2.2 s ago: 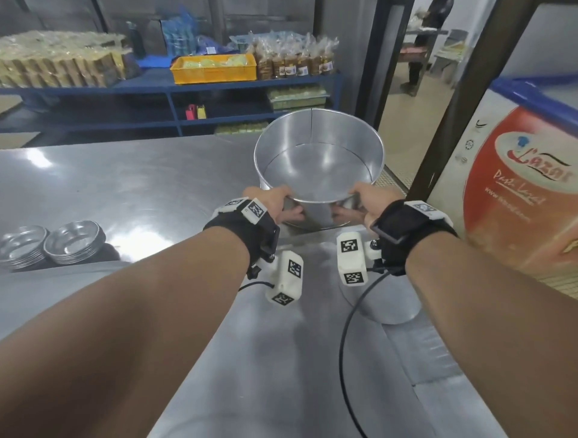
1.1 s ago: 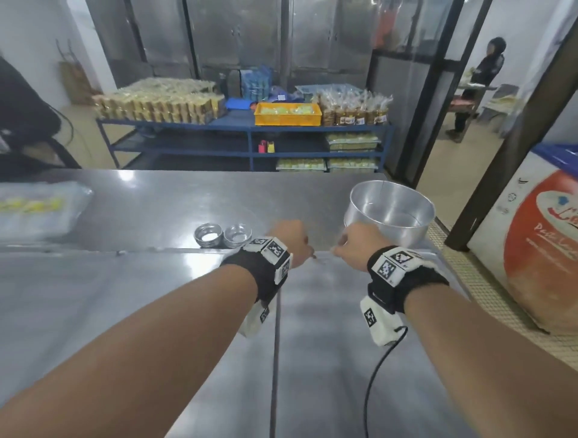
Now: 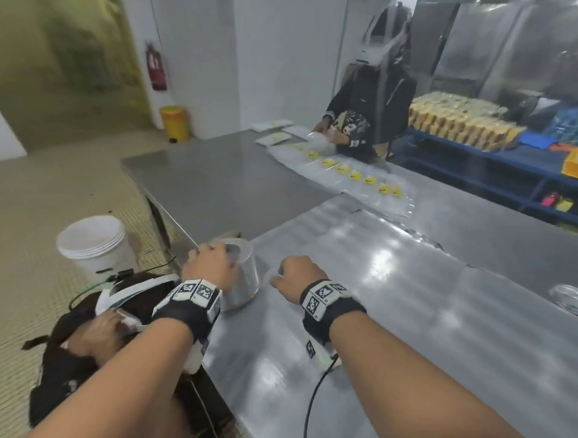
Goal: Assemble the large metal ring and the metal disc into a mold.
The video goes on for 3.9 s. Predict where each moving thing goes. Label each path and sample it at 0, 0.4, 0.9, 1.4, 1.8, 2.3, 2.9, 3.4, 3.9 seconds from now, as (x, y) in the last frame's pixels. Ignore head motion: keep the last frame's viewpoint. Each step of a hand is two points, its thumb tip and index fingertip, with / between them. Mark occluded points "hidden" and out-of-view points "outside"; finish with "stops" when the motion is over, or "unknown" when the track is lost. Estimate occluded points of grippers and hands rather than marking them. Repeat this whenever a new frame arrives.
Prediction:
metal mold ring: (235, 273) (223, 270) (273, 270) (456, 354) outside outside outside outside outside
left hand: (237, 263)/(221, 252) (207, 265)/(195, 270) (256, 273)/(241, 266) (431, 303)/(391, 313) (530, 366)/(533, 388) outside outside outside outside
right hand: (272, 279)/(283, 277) (231, 257)/(245, 261) (291, 270)/(310, 263) (469, 364)/(505, 361) outside outside outside outside outside

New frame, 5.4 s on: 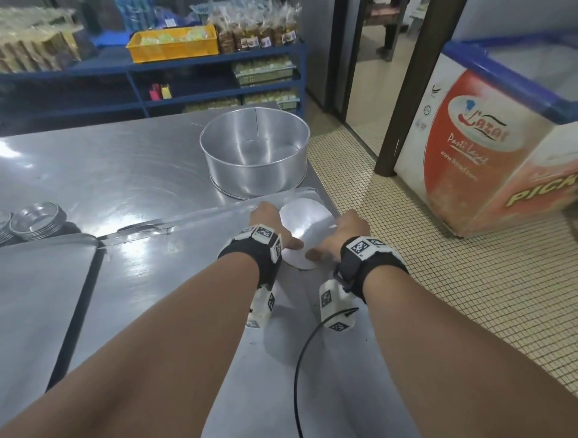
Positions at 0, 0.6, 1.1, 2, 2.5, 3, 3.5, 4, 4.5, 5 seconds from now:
metal mold ring: outside outside outside outside outside outside outside (83, 215) (133, 176) (134, 180)
flat metal disc: (307, 231) (248, 226) hidden hidden hidden outside outside (42, 217) (116, 182) (113, 182)
left hand: (308, 245)/(276, 220) (245, 251)/(202, 223) outside unknown
right hand: (302, 255)/(335, 227) (266, 233)/(295, 218) outside unknown

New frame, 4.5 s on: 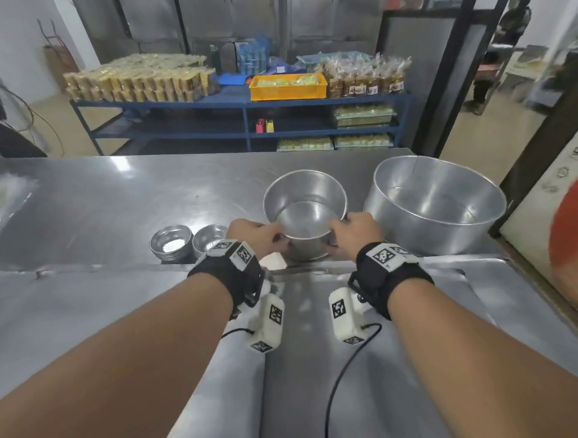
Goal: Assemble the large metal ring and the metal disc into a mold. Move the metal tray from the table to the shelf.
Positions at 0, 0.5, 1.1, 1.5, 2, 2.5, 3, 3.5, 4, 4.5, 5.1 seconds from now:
left hand: (283, 213)/(280, 219) (288, 226)/(283, 231) outside outside unknown
right hand: (326, 227)/(332, 236) (319, 218)/(324, 245) outside outside unknown

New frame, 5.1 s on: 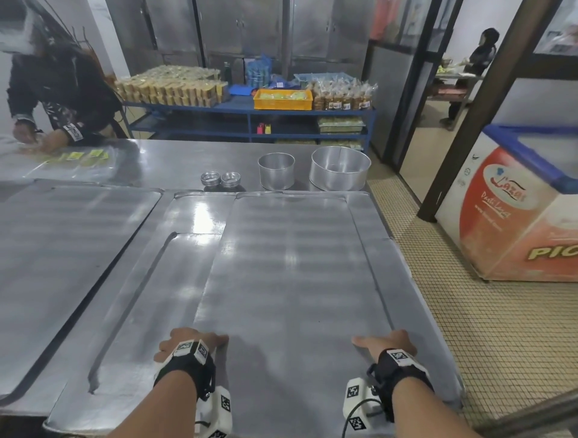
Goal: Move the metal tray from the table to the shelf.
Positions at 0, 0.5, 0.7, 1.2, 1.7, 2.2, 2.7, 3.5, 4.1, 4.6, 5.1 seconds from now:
left hand: (231, 336)/(192, 350) (205, 336)/(189, 339) (180, 347)/(180, 337) (137, 407)/(142, 398) outside outside (74, 433)/(59, 437) outside (103, 406)/(80, 413) (109, 362)/(95, 360) (102, 377)/(97, 379)
right hand: (345, 344)/(387, 343) (352, 342)/(378, 348) (348, 362)/(373, 369) (337, 425)/outside outside outside outside outside outside outside outside

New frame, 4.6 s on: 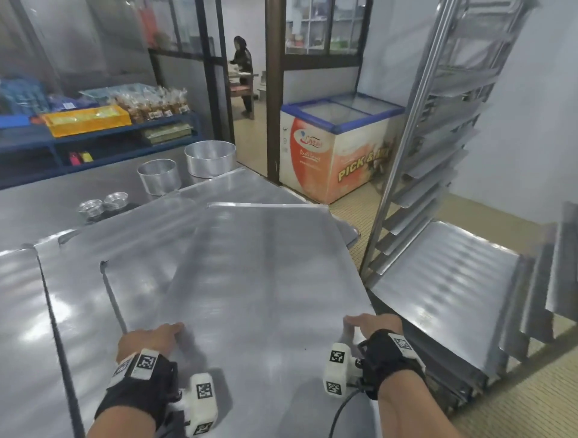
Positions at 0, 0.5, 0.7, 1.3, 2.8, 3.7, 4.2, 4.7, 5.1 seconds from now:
large flat metal tray: (266, 312) (266, 312) (266, 312) (266, 312) (266, 312) (266, 312) (462, 263) (469, 265) (472, 260)
left hand: (181, 324)/(156, 345) (188, 330)/(176, 346) (212, 339)/(197, 357) (274, 355)/(257, 359) (372, 279)/(358, 286) (391, 254)/(375, 259) (398, 276)/(382, 259) (399, 343)/(408, 301) (393, 328)/(411, 299)
right hand: (344, 319)/(368, 329) (371, 412)/(395, 427) outside outside (509, 363)/(524, 382) (514, 321)/(524, 338) (496, 326)/(519, 346) (433, 356)/(471, 344) (480, 377)/(474, 335)

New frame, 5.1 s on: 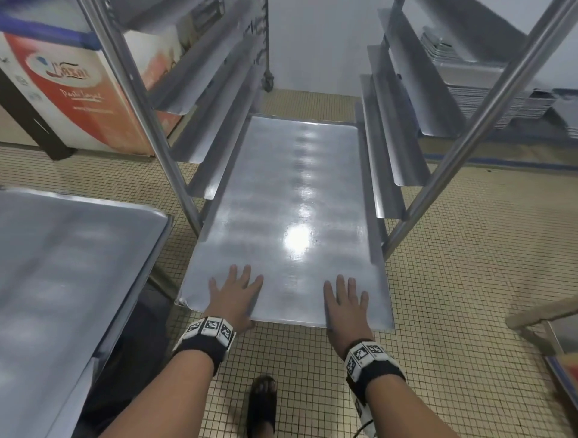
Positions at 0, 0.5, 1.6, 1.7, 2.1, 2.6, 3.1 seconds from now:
large flat metal tray: (296, 210) (298, 176) (301, 154) (299, 156) (297, 164) stops
left hand: (252, 323)/(259, 273) (256, 268)/(267, 229) (268, 244)/(271, 215) (267, 255)/(268, 224) (212, 302)/(212, 293) outside outside
right hand: (345, 320)/(328, 278) (339, 270)/(328, 232) (331, 249)/(331, 216) (327, 257)/(329, 224) (273, 281)/(276, 279) (34, 429)/(60, 396) outside/(34, 404)

